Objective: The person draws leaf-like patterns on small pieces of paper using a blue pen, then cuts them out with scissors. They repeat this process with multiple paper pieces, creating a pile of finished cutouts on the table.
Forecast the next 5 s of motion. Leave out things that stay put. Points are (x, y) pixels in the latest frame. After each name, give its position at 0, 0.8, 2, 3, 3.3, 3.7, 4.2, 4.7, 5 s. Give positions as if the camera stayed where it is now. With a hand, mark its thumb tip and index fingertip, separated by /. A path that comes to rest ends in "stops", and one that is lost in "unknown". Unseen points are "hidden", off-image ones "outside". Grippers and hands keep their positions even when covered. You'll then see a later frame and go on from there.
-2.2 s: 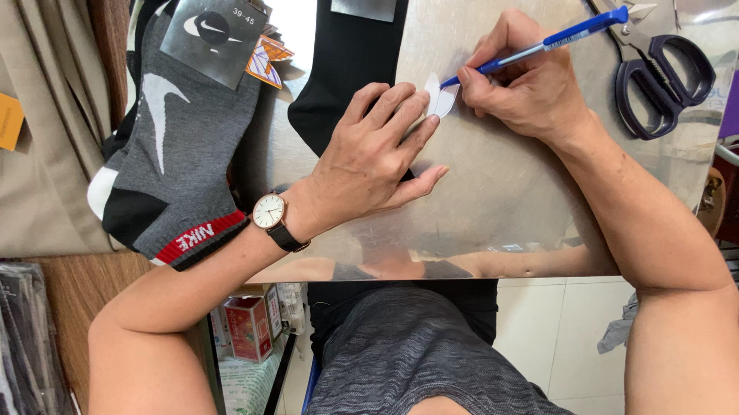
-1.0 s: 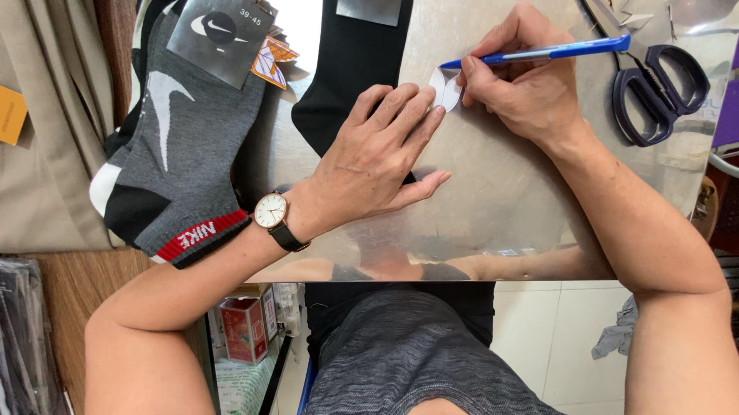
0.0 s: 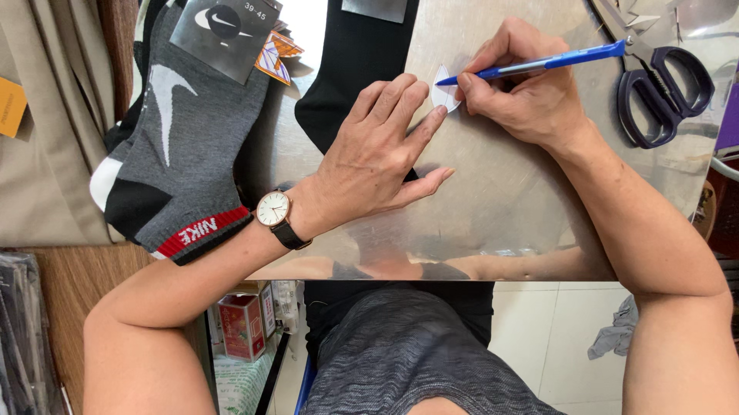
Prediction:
blue ballpoint pen: (531, 66) (533, 73) (540, 76) (545, 64) (541, 71) (547, 71) (542, 72) (546, 65) (543, 71)
left hand: (447, 173)/(438, 104) (425, 174)/(441, 100) (415, 166)/(439, 107) stops
right hand: (464, 76)/(481, 76) (462, 94)/(482, 85) (471, 90)/(487, 82) (476, 66)/(495, 68) (472, 84)/(491, 81) (476, 87)/(495, 85) (470, 87)/(490, 82) (478, 71)/(498, 71) (474, 82)/(495, 80)

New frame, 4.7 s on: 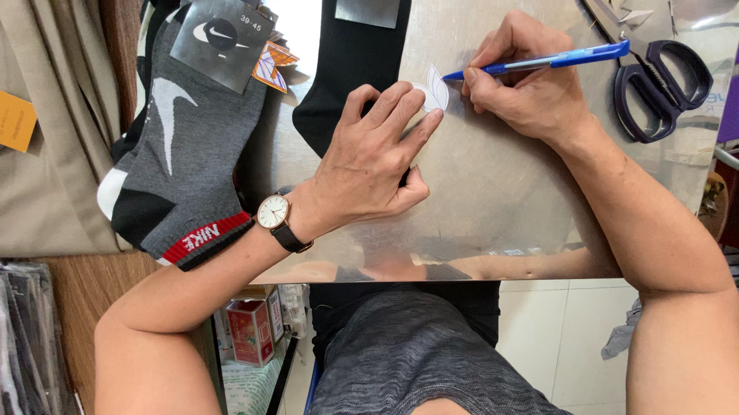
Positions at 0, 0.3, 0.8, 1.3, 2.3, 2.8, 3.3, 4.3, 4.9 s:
blue ballpoint pen: (536, 63) (533, 69) (542, 67) (535, 72) (532, 71) (551, 67) (537, 73) stops
white paper leaf cutout: (434, 92) (434, 93) (436, 85) (430, 90) (427, 87) (450, 114) stops
left hand: (411, 170)/(431, 109) (411, 169)/(431, 110) (420, 167)/(441, 105) (410, 161)/(425, 106) (408, 159)/(421, 106) (426, 185)/(434, 130) (426, 185)/(431, 132) stops
right hand: (469, 72)/(489, 72) (466, 83)/(486, 81) (477, 84)/(489, 75) (469, 93)/(484, 85) (469, 87)/(483, 81) (479, 89)/(505, 85) (470, 99)/(490, 93) (469, 102)/(487, 96) (468, 94)/(490, 88)

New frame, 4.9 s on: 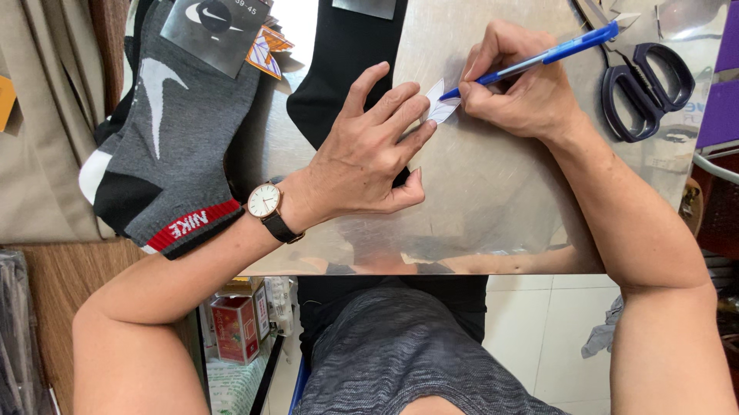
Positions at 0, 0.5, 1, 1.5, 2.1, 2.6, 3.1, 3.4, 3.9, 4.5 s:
blue ballpoint pen: (529, 63) (529, 60) (535, 74) (518, 82) (523, 69) (518, 82) (513, 88) (514, 84) (515, 81) (540, 65)
right hand: (463, 87)/(485, 82) (464, 73)/(487, 73) (465, 94)/(487, 86) (455, 105)/(473, 96) (460, 83)/(480, 83) (454, 103)/(471, 93) (450, 111)/(466, 102) (450, 105)/(469, 100) (449, 98)/(470, 93) (475, 68)/(488, 69)

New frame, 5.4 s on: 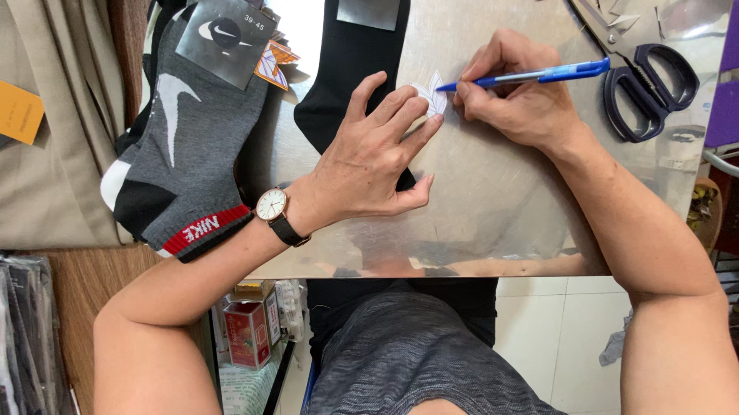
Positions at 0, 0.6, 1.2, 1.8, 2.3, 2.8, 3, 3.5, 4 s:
right hand: (464, 86)/(476, 80) (466, 75)/(479, 71) (463, 101)/(480, 94) (464, 94)/(478, 88) (467, 88)/(480, 84) (468, 93)/(479, 88) (469, 81)/(482, 77) (467, 105)/(484, 97) (469, 92)/(484, 91)

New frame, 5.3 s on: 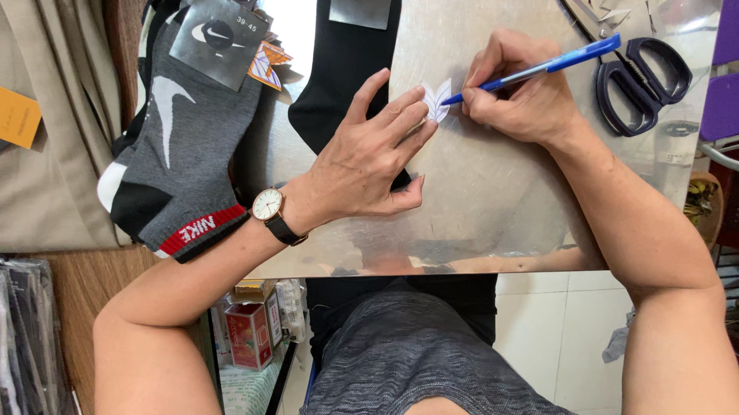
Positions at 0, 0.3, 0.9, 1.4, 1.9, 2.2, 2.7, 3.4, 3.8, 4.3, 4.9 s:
blue ballpoint pen: (531, 71) (523, 77) (517, 72) (527, 79) (517, 81) (512, 81) (525, 84) (507, 89) (512, 89) (534, 68) (514, 89)
right hand: (467, 93)/(485, 89) (461, 100)/(478, 90) (458, 84)/(474, 82) (463, 99)/(482, 97) (457, 99)/(473, 91) (453, 93)/(467, 89) (458, 106)/(477, 100) (447, 104)/(465, 97) (450, 108)/(467, 99) (469, 84)/(487, 80) (452, 108)/(468, 99)

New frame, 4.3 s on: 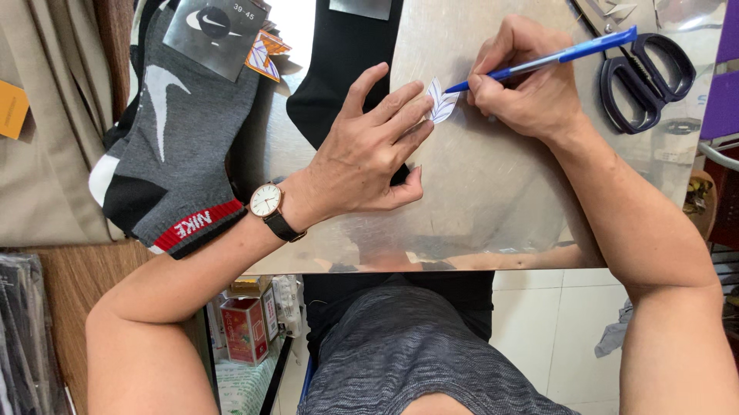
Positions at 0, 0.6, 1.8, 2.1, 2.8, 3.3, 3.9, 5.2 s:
blue ballpoint pen: (540, 62) (519, 83) (527, 72) (529, 70) (532, 75) (523, 92) (522, 84) (520, 84)
right hand: (472, 78)/(492, 74) (455, 103)/(472, 93) (463, 71)/(481, 71) (466, 69)/(481, 70) (469, 89)/(488, 87) (459, 109)/(476, 101) (458, 99)/(475, 92) (455, 94)/(476, 92)

